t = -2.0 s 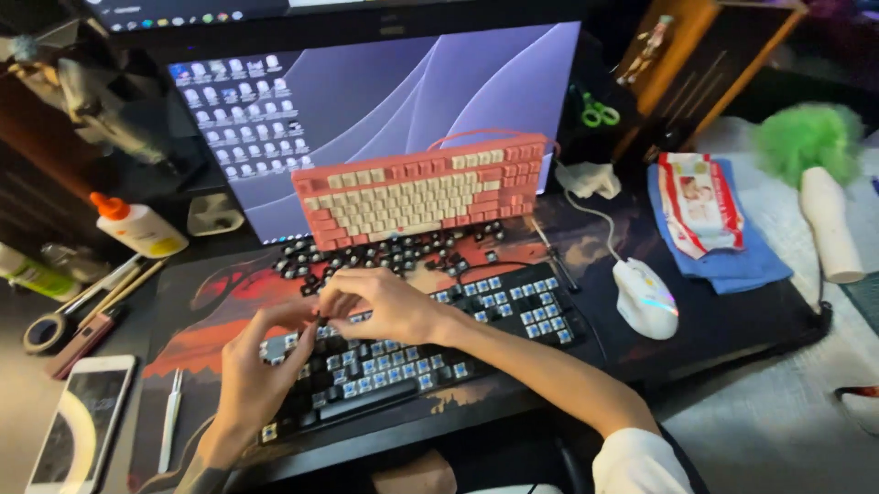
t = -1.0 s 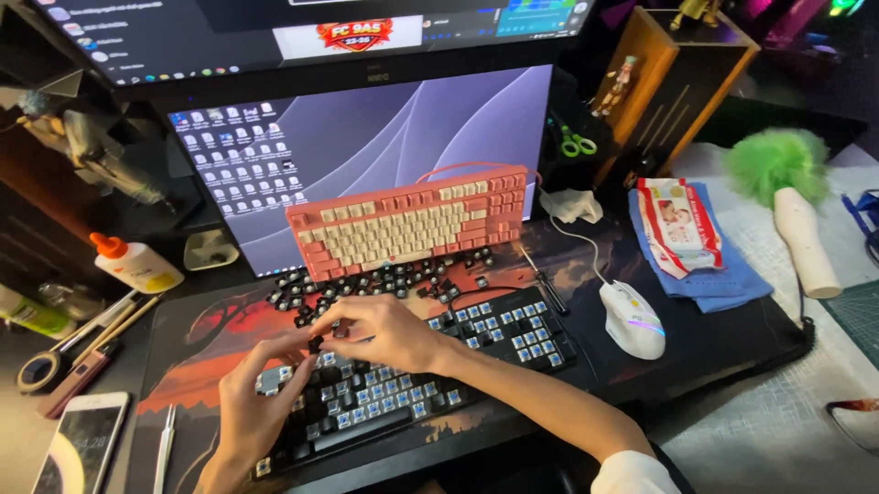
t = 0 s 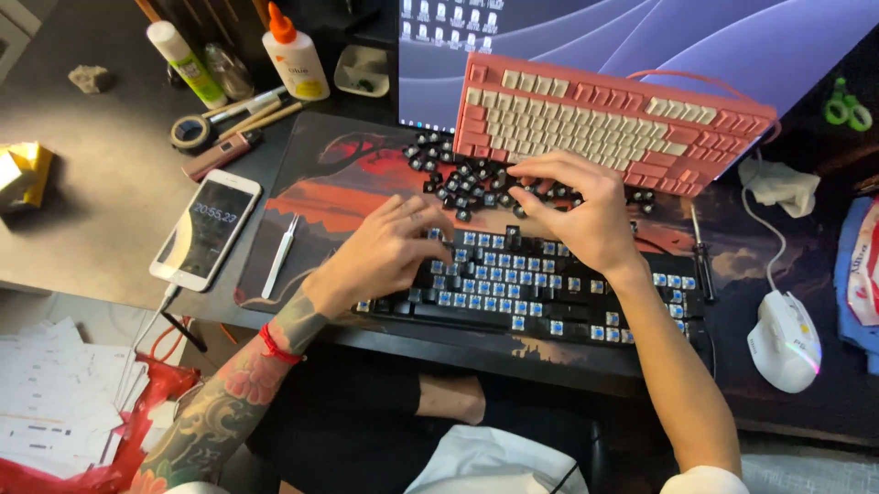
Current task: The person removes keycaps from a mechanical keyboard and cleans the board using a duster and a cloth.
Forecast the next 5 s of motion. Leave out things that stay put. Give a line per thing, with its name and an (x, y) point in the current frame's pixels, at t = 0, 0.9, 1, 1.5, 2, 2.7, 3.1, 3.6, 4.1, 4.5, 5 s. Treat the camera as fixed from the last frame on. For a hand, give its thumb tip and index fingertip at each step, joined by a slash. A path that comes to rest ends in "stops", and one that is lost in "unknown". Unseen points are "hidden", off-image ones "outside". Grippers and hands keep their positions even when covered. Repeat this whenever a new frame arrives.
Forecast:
black keycap: hidden (521, 251) (519, 252) (576, 218) (521, 289) (517, 289) (514, 287) (512, 287) (510, 288) (523, 277) hidden
left hand: (430, 239)/(443, 264) (444, 289)/(461, 288) (444, 289)/(465, 289) (453, 294)/(473, 292) (483, 309)/(497, 298) (485, 309)/(497, 296) (487, 311)/(499, 298) (483, 298)/(496, 289) (481, 302)/(492, 292) (478, 301)/(490, 292) (469, 288)/(476, 282)
right hand: (514, 189)/(507, 171) (525, 257)/(513, 247) (524, 258)/(514, 247) (576, 229)/(579, 207) (530, 297)/(527, 289) (521, 295)/(527, 300) (520, 295)/(527, 301) (521, 296)/(528, 298) (525, 300)/(530, 301) (522, 304)/(524, 306) (485, 217)/(481, 202)

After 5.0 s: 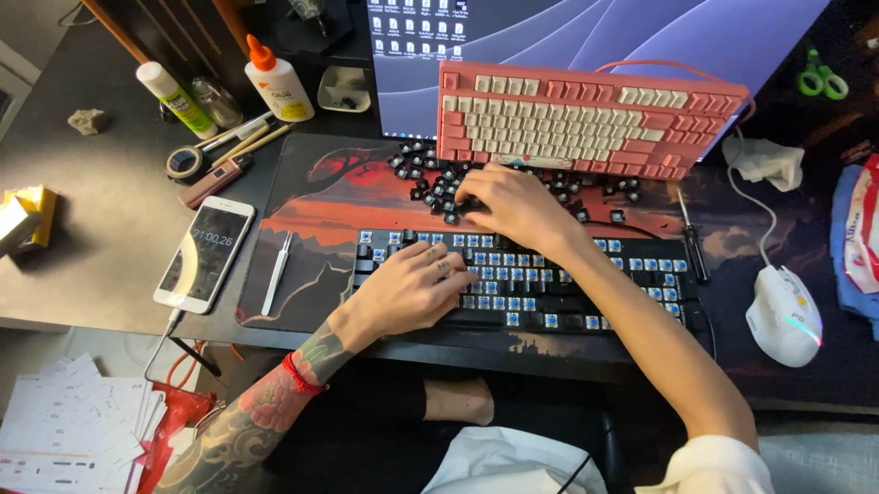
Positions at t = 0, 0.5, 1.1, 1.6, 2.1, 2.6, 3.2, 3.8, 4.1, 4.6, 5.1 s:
black keycap: (463, 204) (468, 223) (477, 251) (527, 254) (661, 294) (691, 282) (697, 284) (678, 286) (580, 311) (561, 304) (561, 308)
left hand: (460, 288)/(467, 282) (466, 273)/(470, 248) (469, 274)/(473, 242) (483, 338)/(477, 221) (483, 325)/(479, 212) (415, 187)/(387, 213) (368, 180)/(346, 221) (389, 196)/(382, 213) stops
right hand: (473, 217)/(467, 203) (468, 258)/(457, 245) (476, 263)/(473, 244) (527, 262)/(522, 249) (658, 302)/(665, 288) (690, 291)/(700, 288) (700, 291)/(713, 278) (675, 291)/(681, 284) (581, 317)/(582, 314) (563, 311)/(560, 305) (579, 318)/(564, 309)

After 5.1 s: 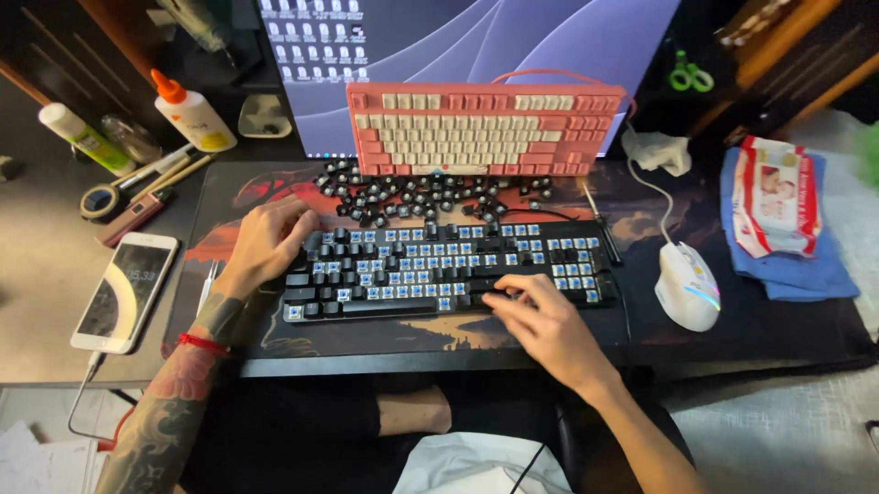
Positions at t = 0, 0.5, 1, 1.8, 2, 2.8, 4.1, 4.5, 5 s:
white wet wipe: (658, 151) (643, 146) (607, 131) (332, 126) (316, 125) (370, 141) (453, 140) (483, 139) (463, 175)
left hand: (316, 212)/(308, 234) (332, 215)/(312, 233) (359, 202)/(382, 140) (305, 132)/(297, 55) (280, 137)/(272, 51) (309, 164)/(397, 136) (428, 216)/(459, 143) (461, 224)/(462, 166) (437, 227)/(439, 194)
right hand: (500, 307)/(486, 300) (654, 158)/(658, 141) (661, 114)/(668, 118) (364, 170)/(345, 137) (362, 189)/(338, 162) (369, 215)/(360, 192) (453, 165)/(480, 74) (479, 115)/(469, 90) (388, 185)/(404, 194)

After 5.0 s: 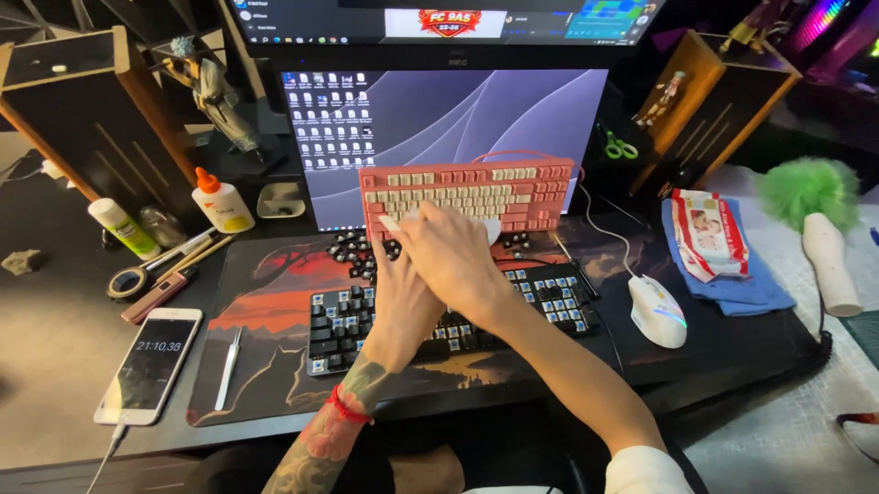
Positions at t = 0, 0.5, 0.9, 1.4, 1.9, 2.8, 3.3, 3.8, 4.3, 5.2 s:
white wet wipe: (460, 228) (392, 214) (456, 241) (440, 234) (447, 199) (369, 246) (391, 311) (373, 273) (386, 264) (376, 256)
left hand: (441, 274)/(439, 247) (455, 277)/(456, 244) (435, 274)/(429, 266) (459, 269)/(450, 260) (404, 214)/(414, 165) (346, 212)/(344, 160) (295, 204)/(311, 170) (339, 217)/(323, 169) (400, 225)/(357, 175) (361, 226)/(317, 167)
right hand: (400, 240)/(412, 248) (396, 222)/(413, 224) (397, 276)/(396, 273) (386, 272)/(392, 284) (455, 179)/(447, 179) (390, 263)/(368, 278) (426, 270)/(402, 268) (392, 291)/(376, 294) (425, 263)/(407, 275) (379, 283)/(378, 290)

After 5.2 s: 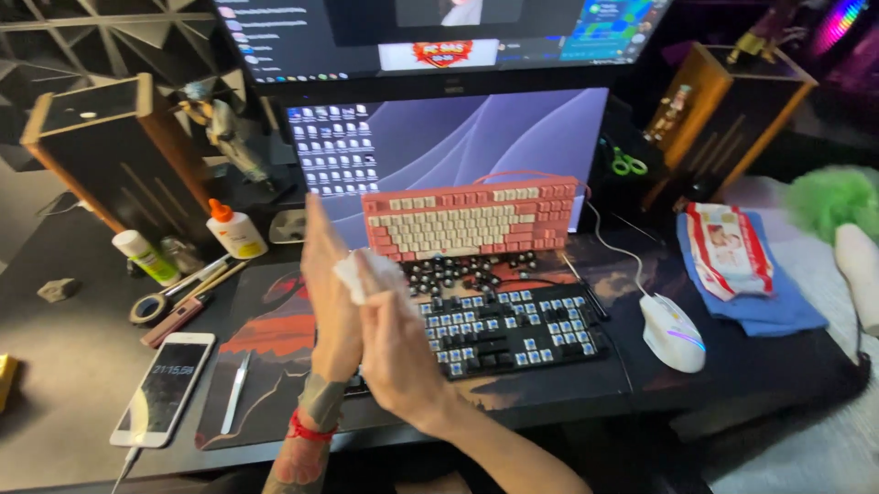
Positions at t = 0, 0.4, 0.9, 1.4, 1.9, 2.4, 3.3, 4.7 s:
white wet wipe: (368, 277) (410, 319) (389, 366) (544, 256) (492, 348) (476, 340) (406, 358) (357, 335)
left hand: (354, 248)/(311, 193) (378, 262)/(362, 226) (429, 306)/(414, 270) (391, 271)/(399, 251) (317, 259)/(332, 266) (293, 263)/(313, 269) (299, 277)/(310, 288) (287, 284)/(300, 291)
right hand: (370, 304)/(370, 311) (398, 293)/(390, 303) (396, 347)/(390, 356) (554, 283)/(553, 284) (513, 388)/(490, 360) (450, 376)/(455, 386) (402, 405)/(387, 369) (321, 379)/(308, 355)

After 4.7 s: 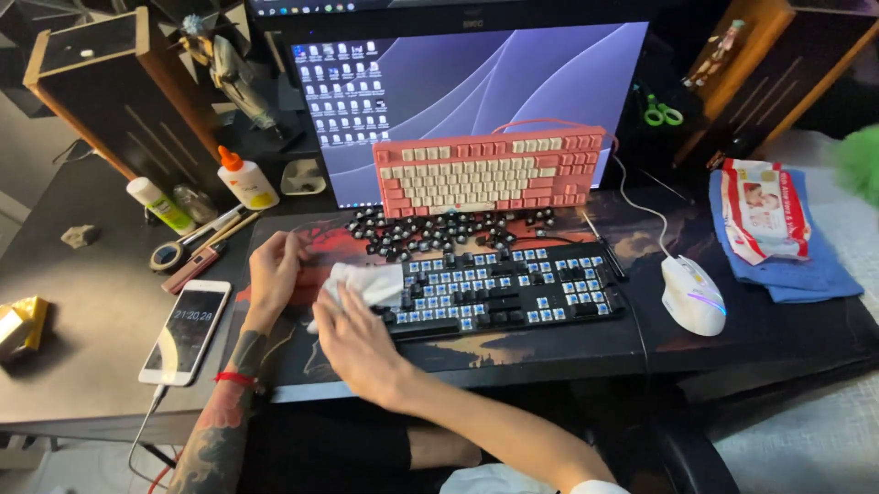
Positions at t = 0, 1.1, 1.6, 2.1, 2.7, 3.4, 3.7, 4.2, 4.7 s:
white wet wipe: (361, 288) (532, 276) (603, 260) (600, 310) (626, 295) (499, 208) (456, 182) (383, 138) (374, 153)
left hand: (292, 236)/(306, 243) (325, 240)/(337, 254) (328, 240)/(339, 252) (329, 245)/(338, 258) (339, 244)/(343, 256) (537, 283)/(553, 224) (497, 207)/(506, 161) (362, 124)/(360, 78) (352, 124)/(418, 107)
right hand: (326, 331)/(312, 306) (552, 317)/(512, 288) (579, 290)/(553, 265) (617, 350)/(595, 326) (636, 330)/(614, 299) (555, 227)/(512, 213) (481, 188)/(455, 181) (387, 172)/(363, 145) (378, 180)/(360, 151)

